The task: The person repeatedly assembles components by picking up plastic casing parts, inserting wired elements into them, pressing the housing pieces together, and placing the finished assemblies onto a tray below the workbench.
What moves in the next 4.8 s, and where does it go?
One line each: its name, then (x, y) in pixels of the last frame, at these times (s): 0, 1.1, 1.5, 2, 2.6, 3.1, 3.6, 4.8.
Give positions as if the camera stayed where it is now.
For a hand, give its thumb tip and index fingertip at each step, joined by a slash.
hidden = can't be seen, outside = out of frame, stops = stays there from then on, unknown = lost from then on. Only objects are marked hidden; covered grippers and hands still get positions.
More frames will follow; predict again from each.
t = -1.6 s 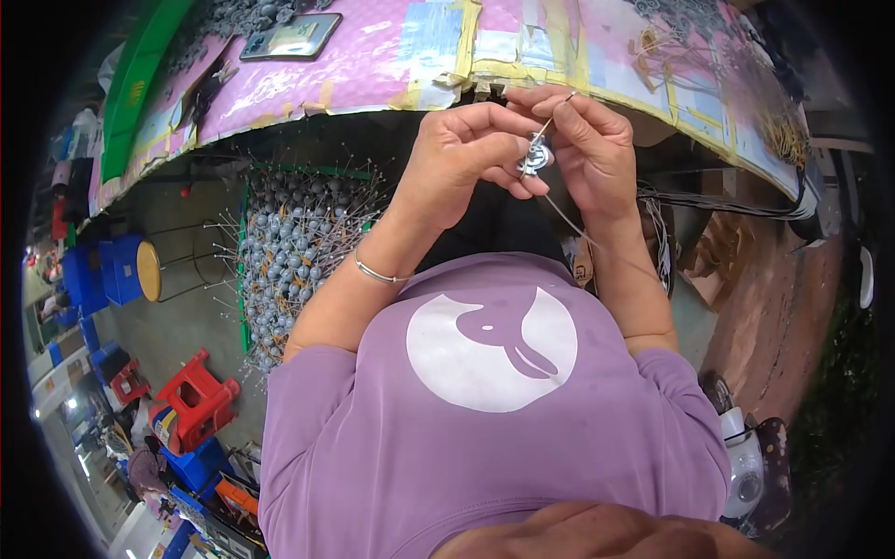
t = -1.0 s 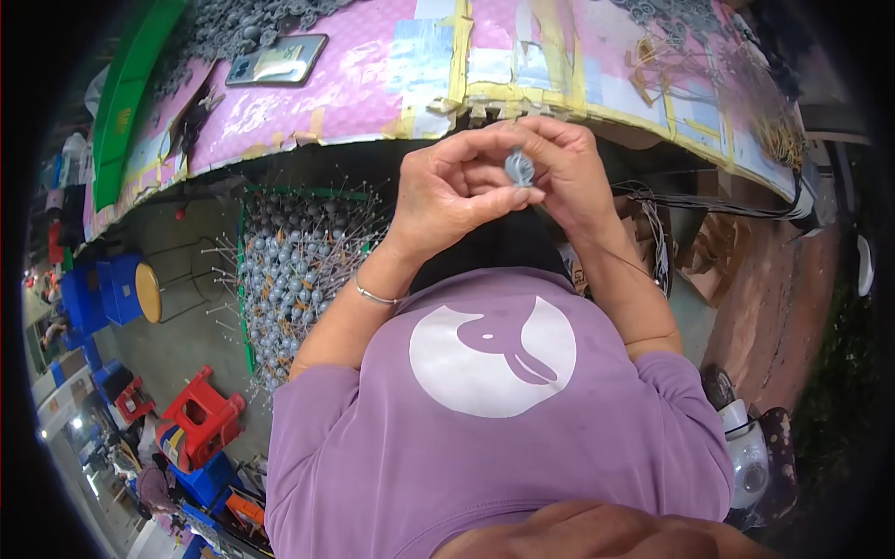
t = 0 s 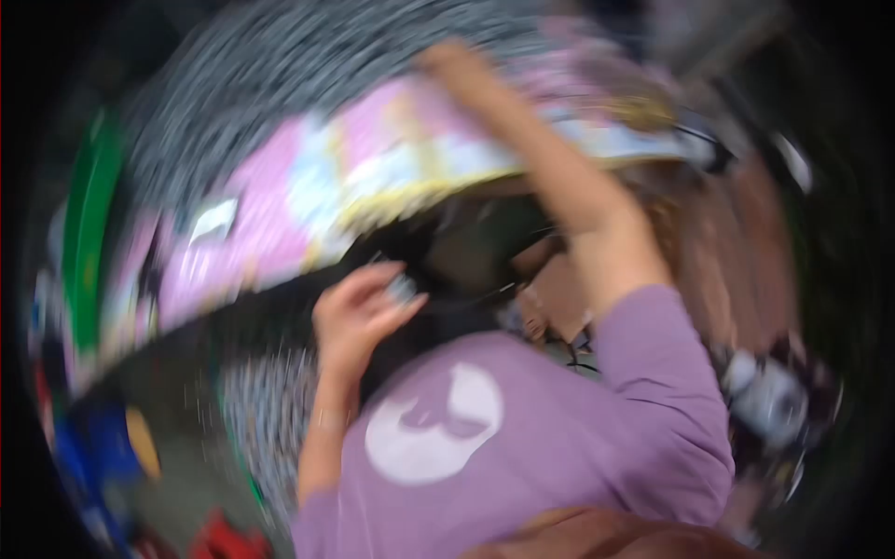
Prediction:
gray plastic casing base: (401, 291) (352, 238) (366, 258) (415, 240) (407, 231) (392, 295) (368, 328) hidden
thin wired element: hidden hidden hidden hidden (418, 210) (409, 347) (381, 310) hidden
gray domed casing cap: hidden (371, 242) (372, 258) (416, 236) (411, 226) (395, 292) (369, 325) hidden
left hand: (409, 304)/(393, 271) (365, 248)/(347, 218) (369, 273)/(360, 241) (414, 257)/(406, 218) (412, 248)/(390, 223) (393, 319)/(381, 305) (368, 347)/(355, 324) (224, 387)/(207, 374)
right hand: (433, 68)/(420, 64) (385, 255)/(379, 235) (388, 276)/(383, 256) (422, 232)/(405, 221) (422, 217)/(410, 199) (410, 292)/(390, 273) (384, 318)/(366, 310) (423, 193)/(418, 178)

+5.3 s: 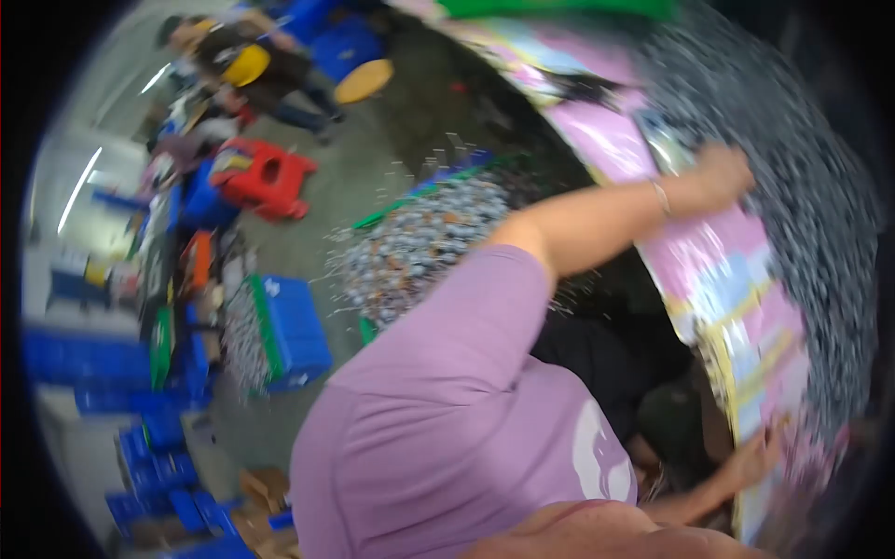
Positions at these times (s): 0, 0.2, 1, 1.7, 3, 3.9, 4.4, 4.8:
gray plastic casing base: hidden hidden (769, 252) (719, 373) (691, 431) (660, 397) (683, 383) (681, 392)
thin wired element: hidden hidden (779, 385) (727, 396) (669, 459) (649, 425) (672, 411) (677, 410)
gray domed casing cap: hidden hidden hidden hidden hidden hidden (723, 378) (688, 402)
left hand: (731, 187)/(730, 186) (734, 205)/(733, 202) (764, 276)/(777, 248) (716, 376)/(730, 359) (679, 441)/(703, 422) (650, 411)/(675, 389) (673, 395)/(697, 372) (668, 405)/(693, 382)
right hand: (766, 427)/(776, 422) (782, 431)/(784, 428) (757, 412)/(763, 409) (713, 397)/(716, 396) (717, 406)/(703, 403) (807, 356)/(810, 355) (717, 393)/(726, 378) (686, 414)/(697, 400)

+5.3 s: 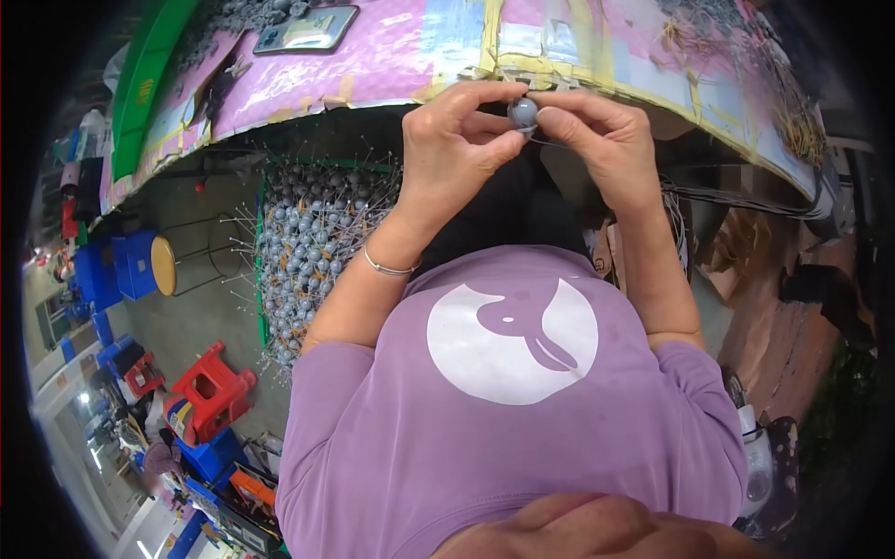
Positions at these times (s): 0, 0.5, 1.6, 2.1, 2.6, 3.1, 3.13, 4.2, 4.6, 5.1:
gray plastic casing base: (522, 116) (540, 99) (498, 173) (493, 176) hidden hidden hidden hidden hidden hidden
thin wired element: (540, 141) (543, 74) (508, 206) (489, 230) hidden hidden hidden hidden hidden hidden
gray domed casing cap: (524, 110) (543, 96) (502, 171) (496, 173) hidden hidden hidden hidden hidden hidden
gray plastic casing base: hidden hidden hidden hidden hidden outside outside (560, 79) (566, 91) (569, 97)
thin wired element: hidden hidden hidden hidden hidden hidden hidden (642, 86) (581, 107) (571, 124)
left hand: (519, 133)/(519, 89) (553, 131)/(532, 73) (493, 188)/(488, 161) (486, 195)/(481, 165) (250, 324)/(224, 311) outside outside (567, 85)/(558, 56) (566, 103)/(562, 69) (558, 86)/(568, 79)
right hand: (544, 115)/(534, 101) (554, 95)/(533, 78) (523, 177)/(510, 154) (524, 160)/(506, 137) (530, 149)/(509, 131) (664, 70)/(666, 56) (666, 69)/(667, 57) (605, 89)/(603, 80) (580, 110)/(580, 106) (584, 143)/(595, 139)

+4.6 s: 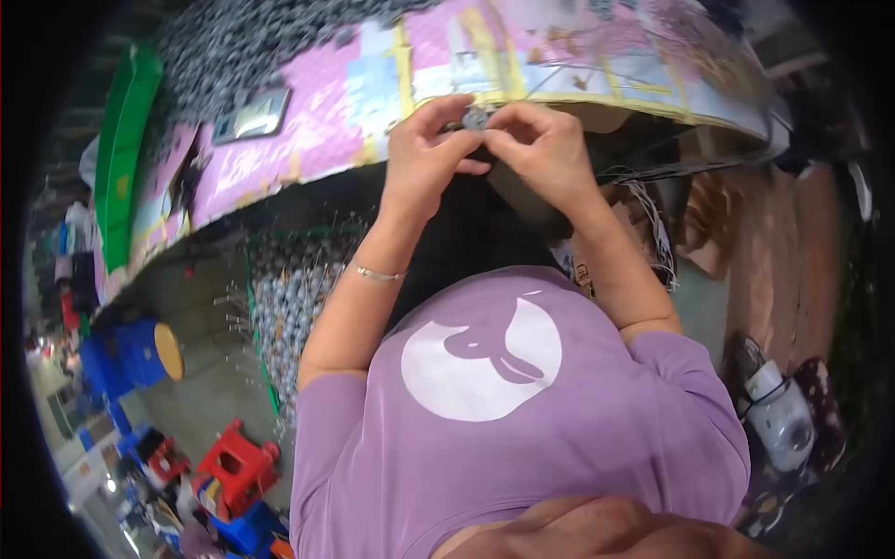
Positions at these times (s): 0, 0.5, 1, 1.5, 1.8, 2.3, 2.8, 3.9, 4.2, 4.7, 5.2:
gray plastic casing base: (475, 120) (479, 124) (529, 181) (514, 176) (478, 181) (449, 201) (415, 163) (457, 158) (451, 144) (452, 198) (420, 209)
thin wired element: (492, 130) (488, 149) (539, 226) (541, 209) (503, 219) (474, 225) (446, 181) (454, 131) (456, 119) (453, 249) (429, 241)
gray domed casing cap: hidden hidden hidden hidden hidden hidden (434, 119) (457, 151) (453, 138) (455, 194) (423, 206)
left hand: (477, 131)/(470, 100) (465, 118)/(476, 108) (516, 166)/(529, 157) (517, 199)/(512, 153) (480, 205)/(476, 156) (452, 218)/(451, 179) (424, 179)/(408, 139) (461, 179)/(445, 131) (463, 160)/(437, 133) (449, 214)/(440, 195) (417, 224)/(406, 205)
right hand: (492, 134)/(492, 129) (505, 162)/(513, 155) (545, 136)/(529, 140) (509, 137)/(499, 143) (467, 145)/(457, 147) outside (447, 126)/(441, 106) (466, 142)/(440, 135) (464, 133)/(447, 118) (474, 200)/(457, 181) (449, 168)/(431, 159)

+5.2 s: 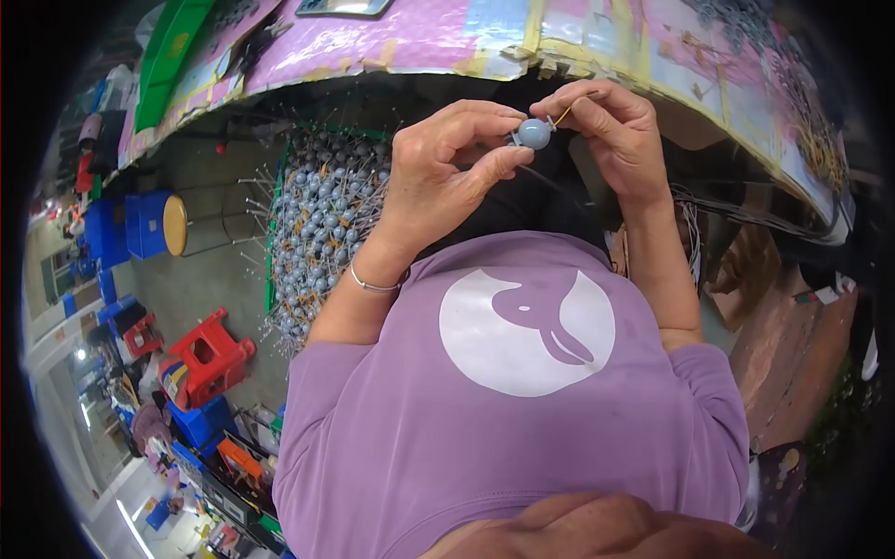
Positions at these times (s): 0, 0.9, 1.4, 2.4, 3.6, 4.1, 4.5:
gray plastic casing base: hidden hidden outside outside (606, 95) (609, 121) (617, 152)
thin wired element: hidden hidden (699, 66) (719, 70) (621, 114) (613, 174) (629, 197)
left hand: (524, 147)/(520, 123) (359, 33)/(348, 13) outside (523, 6)/outside (605, 101)/(608, 77) (606, 106)/(618, 102) (617, 131)/(626, 125)
right hand: (575, 107)/(558, 91) (552, 131)/(537, 121) (687, 66)/(692, 61) (720, 53)/(720, 56) (625, 119)/(627, 117) (636, 119)/(630, 101) (650, 115)/(633, 107)

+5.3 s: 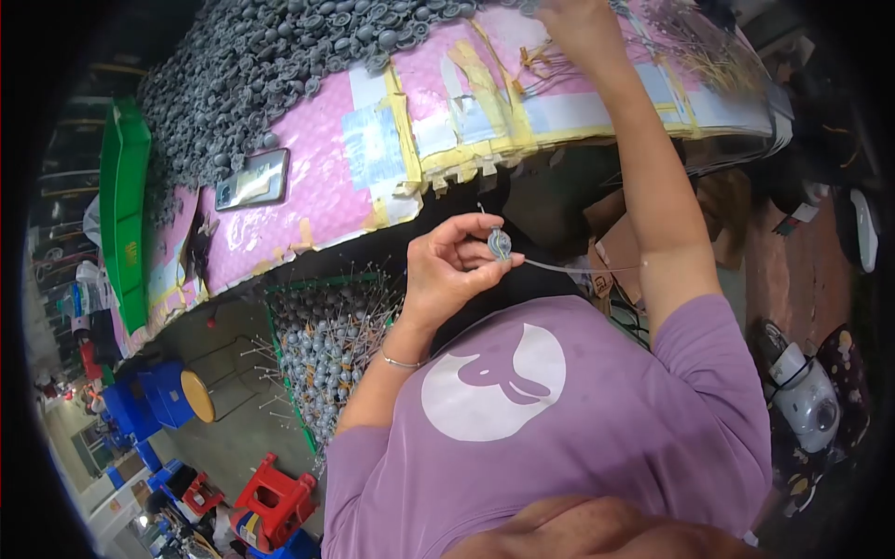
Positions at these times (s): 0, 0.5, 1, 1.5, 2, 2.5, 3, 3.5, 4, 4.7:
gray plastic casing base: (499, 246) (507, 247) (480, 239) (449, 219) (483, 219) (481, 224) (492, 234) (502, 221) (507, 251) (343, 349)
thin wired element: (534, 263) (548, 269) (526, 258) (576, 220) hidden hidden hidden hidden (537, 236) (390, 390)
gray domed casing cap: hidden hidden hidden (492, 226) (489, 217) (485, 223) (500, 232) (503, 216) (511, 248) (342, 345)
left hand: (503, 262)/(498, 223) (516, 267)/(505, 228) (498, 252)/(478, 214) (470, 232)/(448, 197) (485, 227)/(468, 197) (480, 234)/(472, 206) (498, 252)/(495, 206) (511, 237)/(483, 196) (505, 266)/(491, 245) (347, 363)/(336, 357)
right hand: (540, 14)/(547, 19) (478, 29)/(470, 25) (492, 35)/(499, 33) (505, 247)/(497, 222) (514, 239)/(507, 218) (501, 243)/(496, 220) (508, 246)/(487, 224) (518, 211)/(495, 191) (526, 254)/(511, 234) (450, 281)/(425, 261)

